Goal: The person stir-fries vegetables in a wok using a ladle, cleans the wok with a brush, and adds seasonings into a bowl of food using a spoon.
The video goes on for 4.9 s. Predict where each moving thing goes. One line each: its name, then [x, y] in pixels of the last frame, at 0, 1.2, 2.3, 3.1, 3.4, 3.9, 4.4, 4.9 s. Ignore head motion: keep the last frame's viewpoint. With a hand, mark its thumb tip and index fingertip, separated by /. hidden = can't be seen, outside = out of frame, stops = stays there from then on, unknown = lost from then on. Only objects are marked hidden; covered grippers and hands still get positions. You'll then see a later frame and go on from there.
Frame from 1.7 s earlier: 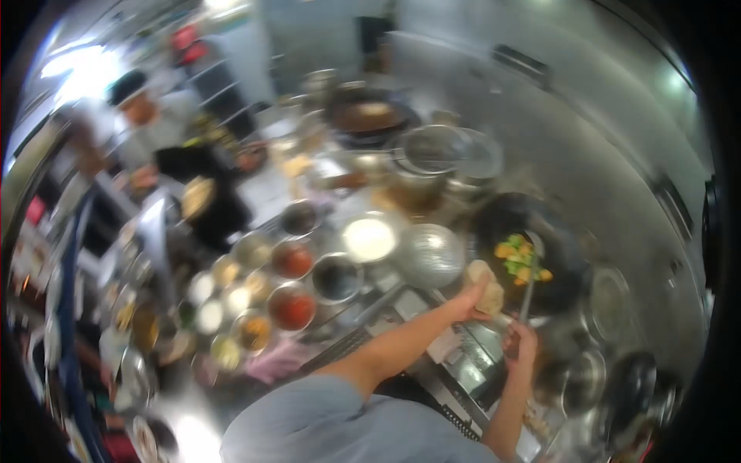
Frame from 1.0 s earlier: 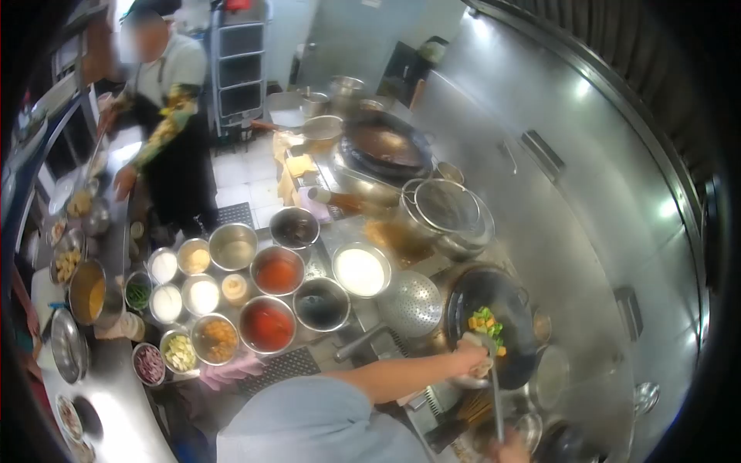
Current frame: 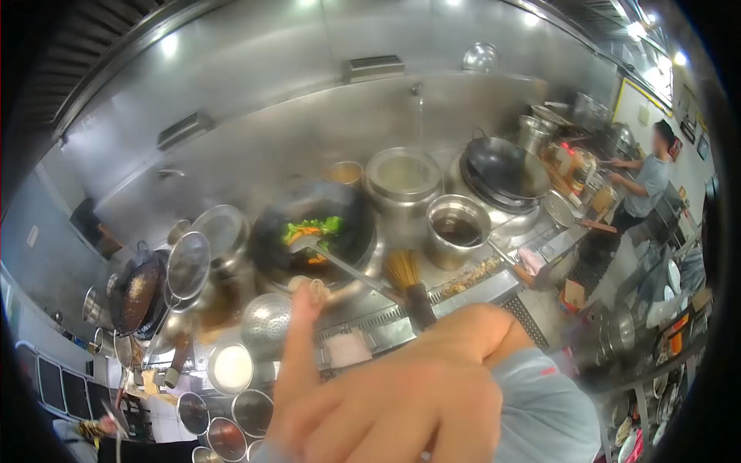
black wok: [314, 236] [314, 255] [409, 413] [594, 447] [593, 411] [581, 421] [605, 406] [596, 413]
long metal ladle: [347, 270] [354, 258] [419, 382] hidden hidden outside [586, 456] [593, 421]
beige cloth: [309, 289] [331, 326] [480, 432] [606, 379] [600, 379] [589, 378] [579, 377] [582, 380]
left hand: [309, 279]/[314, 280] [328, 311]/[329, 307] [483, 424]/[457, 436] [604, 379]/[595, 384] [578, 367]/[574, 374] [575, 400]/[573, 404] [583, 380]/[578, 388] [583, 382]/[581, 386]
right hand: outside [396, 292]/[390, 275] [475, 330]/[468, 347] unknown

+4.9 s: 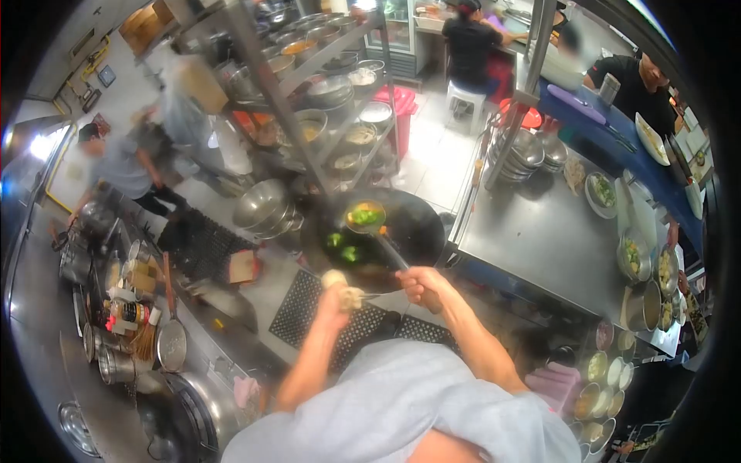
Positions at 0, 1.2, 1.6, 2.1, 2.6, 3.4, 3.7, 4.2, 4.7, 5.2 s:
black wok: [373, 238] [350, 270] [354, 260] [353, 264] [346, 268] [367, 263] [393, 229] [497, 274] outside outside
long metal ladle: [390, 249] [605, 271] [414, 255] [353, 278] [363, 272] [636, 295] [639, 293] [582, 367] outside outside
beige cloth: [343, 291] [343, 325] [341, 318] [335, 309] [338, 300] hidden hidden [404, 289] [469, 456] outside
left hand: [344, 288]/[350, 286] [338, 316]/[337, 321] [344, 315]/[349, 311] [336, 302]/[340, 302] [339, 300]/[329, 296] [372, 286]/[378, 291] [381, 288]/[389, 295] [415, 286]/[417, 299] outside/[464, 458] outside
right hand: [406, 276]/[402, 277] [588, 315]/[591, 300] [438, 293]/[433, 285] [390, 296]/[376, 297] [394, 295]/[389, 294] [620, 318]/[625, 314] [625, 308]/[630, 303] [507, 409]/[525, 392] outside outside

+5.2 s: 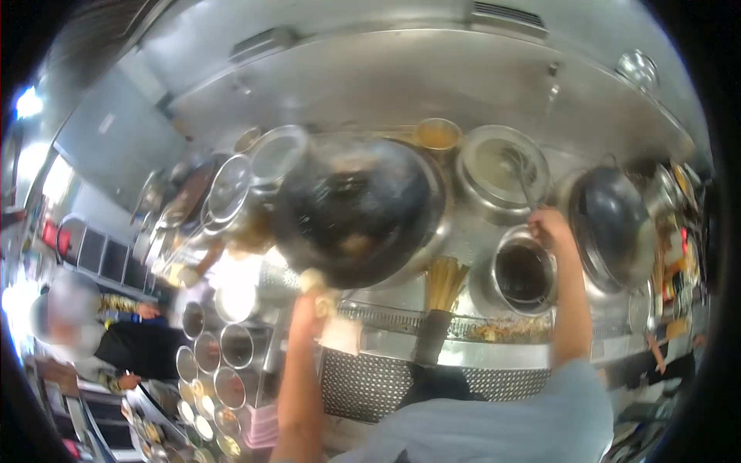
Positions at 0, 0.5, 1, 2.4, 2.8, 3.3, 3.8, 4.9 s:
black wok: [353, 214] [363, 199] stops
long metal ladle: [523, 191] [474, 220] [292, 262] [315, 264] [307, 256] [277, 295] [290, 289] hidden
beige cloth: [316, 292] [318, 287] [297, 313] [280, 300] [288, 313] [292, 357] [300, 340] [127, 414]
bamboo wok brush: [441, 301] [441, 301] [435, 305] [370, 203] [406, 184] [353, 190] [374, 179] hidden
left hand: [320, 289]/[329, 290] [317, 279]/[327, 280] [280, 303]/[319, 302] [263, 292]/[284, 290] [283, 324]/[292, 308] [297, 369]/[280, 349] [307, 342]/[289, 327] [154, 445]/[121, 417]
right hand: [542, 214]/[543, 210] [511, 251]/[487, 239] [363, 334]/[366, 327] [374, 246]/[368, 217] [389, 222]/[387, 191] [347, 222]/[347, 201] [361, 216]/[368, 203] [369, 213]/[370, 198]

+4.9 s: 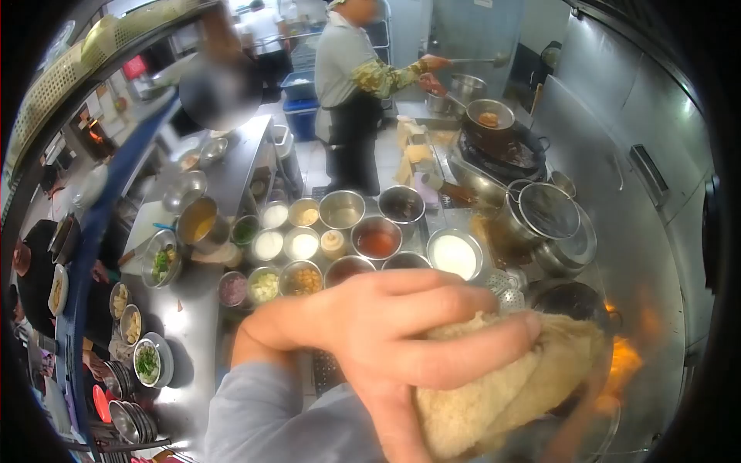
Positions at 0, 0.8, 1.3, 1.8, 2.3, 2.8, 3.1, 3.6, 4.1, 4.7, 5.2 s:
black wok: [573, 307] [573, 307] [569, 356] [588, 366] [606, 388] [610, 426] [600, 390] [583, 354] [578, 352] [565, 353] [565, 353]
beige cloth: [504, 382] [433, 352] [533, 369] [528, 356] [574, 342] [593, 395] [575, 349] [533, 360] [532, 362] [330, 414] [296, 439]
bamboo wok brush: hidden hidden [589, 386] [615, 419] outside hidden hidden [663, 365] [653, 379] [564, 386] [556, 412]
left hand: [432, 420]/[513, 390] [436, 348]/[455, 353] [547, 363]/[535, 361] [531, 360]/[527, 341] [574, 350]/[577, 325] [581, 403]/[606, 382] [565, 363]/[579, 334] [538, 362]/[530, 343] [540, 365]/[529, 348] [346, 421]/[348, 410] [312, 442]/[313, 435]
right hand: [574, 370]/[581, 362] [580, 383]/[585, 372] [581, 401]/[588, 387] [562, 433]/[576, 419] outside [553, 415]/[562, 412] [525, 434]/[546, 426] [594, 366]/[612, 357] [600, 374]/[613, 373] [558, 393]/[566, 370] [560, 390]/[566, 380]

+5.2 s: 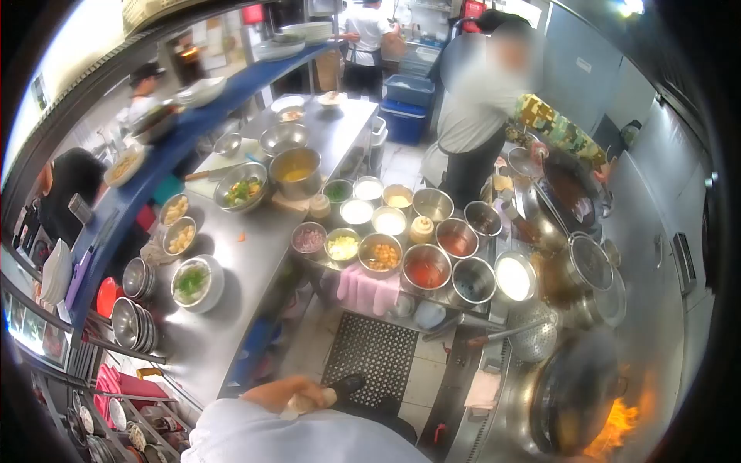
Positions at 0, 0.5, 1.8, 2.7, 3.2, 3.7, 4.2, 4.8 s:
beige cloth: [308, 402] [311, 432] [213, 347] [203, 362] [187, 357] [201, 328] [247, 291] [247, 298]
bamboo wok brush: [578, 406] [570, 425] hidden hidden hidden [424, 458] [424, 458] hidden
metal bowl of food with green herbs: [192, 284] [192, 284] [192, 284] [195, 317] [199, 307] [222, 288] [255, 261] [253, 265]
round white plate: [208, 292] [208, 292] [208, 292] [208, 336] [201, 318] stops
left hand: [325, 409]/[325, 404] [324, 445]/[328, 436] [214, 345]/[203, 325] [203, 352]/[199, 345] [181, 343]/[187, 338] [198, 305]/[208, 298] [241, 274]/[250, 274] [243, 277]/[250, 279]
right hand: [565, 425]/[572, 419] [560, 423]/[571, 409] [248, 412]/[252, 403] [210, 307]/[216, 312] [213, 299]/[218, 300] [231, 282]/[239, 284] [261, 281]/[261, 291] [353, 186]/[361, 174]

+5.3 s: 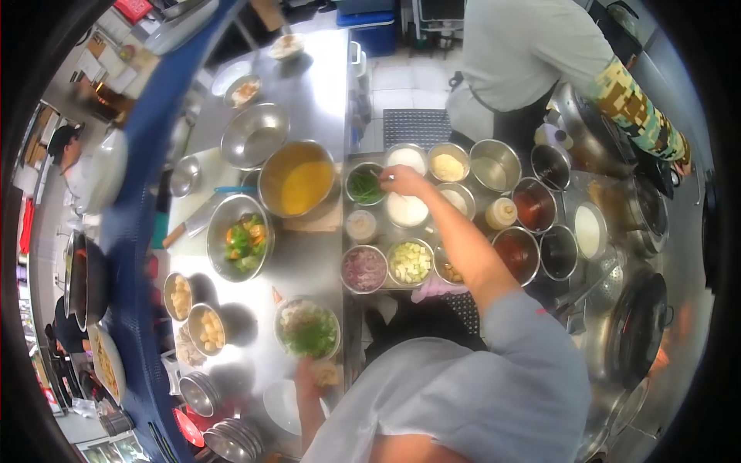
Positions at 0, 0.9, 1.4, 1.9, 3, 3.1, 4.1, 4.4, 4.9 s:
beige cloth: [324, 374] [331, 370] [333, 364] [333, 371] [333, 368] [332, 367] [331, 366] [346, 359] [365, 349]
metal bowl of food with green herbs: [308, 329] [307, 329] [303, 339] [302, 348] [310, 329] [310, 327] [311, 324] [339, 311] [371, 298]
small metal spoon: [386, 178] [417, 209] [329, 302] outside [398, 193] [419, 175] [417, 167] [426, 188] [421, 198]
left hand: [307, 355]/[316, 350] [311, 355]/[310, 348] [309, 353]/[303, 342] [310, 362]/[307, 350] [314, 355]/[320, 349] [312, 354]/[317, 348] [313, 353]/[313, 343] [331, 339]/[326, 326] [357, 324]/[356, 308]
right hand: [383, 182]/[384, 172] [434, 217]/[432, 212] [339, 268]/[346, 270] unknown

